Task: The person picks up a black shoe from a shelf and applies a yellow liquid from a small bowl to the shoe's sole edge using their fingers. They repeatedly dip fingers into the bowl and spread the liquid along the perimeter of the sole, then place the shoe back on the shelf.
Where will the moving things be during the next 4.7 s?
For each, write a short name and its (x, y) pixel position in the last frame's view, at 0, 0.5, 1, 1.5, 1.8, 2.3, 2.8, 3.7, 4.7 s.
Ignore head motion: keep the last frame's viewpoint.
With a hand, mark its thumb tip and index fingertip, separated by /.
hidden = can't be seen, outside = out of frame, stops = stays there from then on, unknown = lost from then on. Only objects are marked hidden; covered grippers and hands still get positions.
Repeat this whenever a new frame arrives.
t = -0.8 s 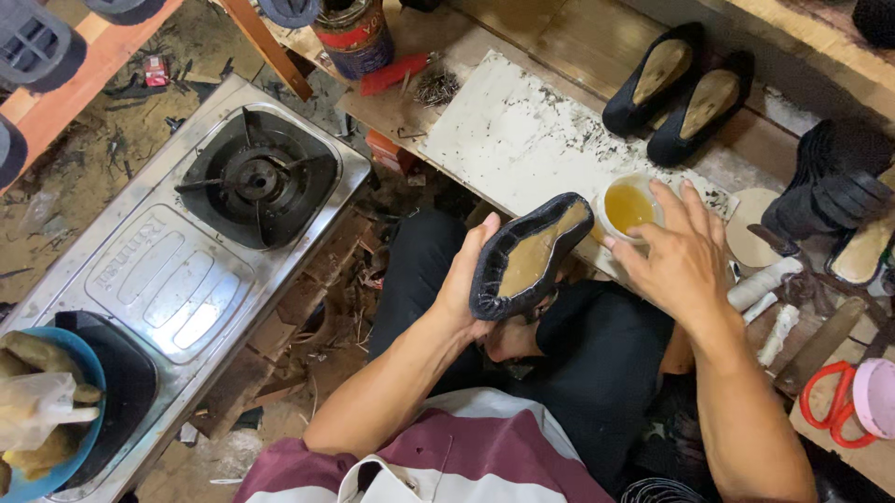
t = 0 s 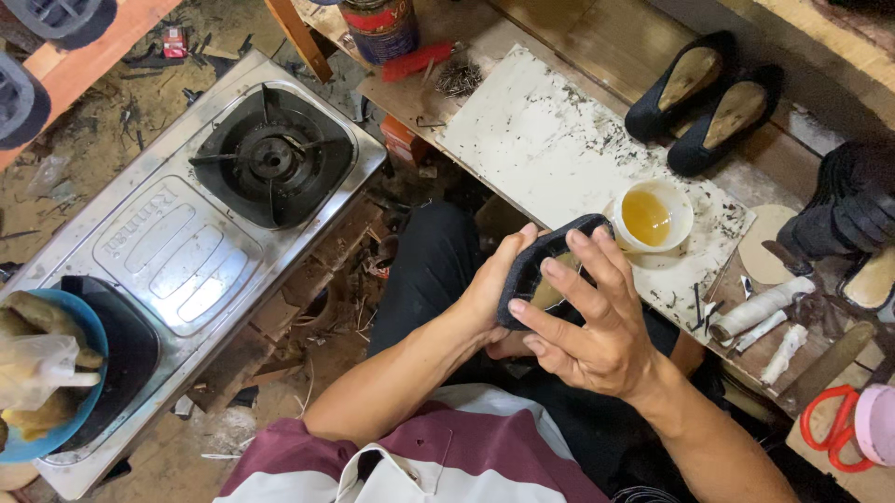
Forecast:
black shoe with tan sole: (551, 271) (558, 285) (556, 285) (555, 277) (556, 264) (563, 271) (572, 283) (552, 284) (529, 269)
left hand: (525, 225)/(567, 243) (539, 237)/(578, 264) (534, 235)/(577, 264) (525, 233)/(569, 236) (527, 234)/(556, 208) (530, 258)/(554, 216) (521, 286)/(561, 232) (505, 268)/(548, 238) (491, 244)/(526, 222)
right hand: (527, 337)/(513, 309) (529, 339)/(515, 320) (527, 344)/(514, 318) (536, 362)/(524, 332) (532, 366)/(520, 338) (544, 359)/(531, 330) (576, 325)/(571, 298) (660, 286)/(635, 252) (602, 276)/(612, 267)

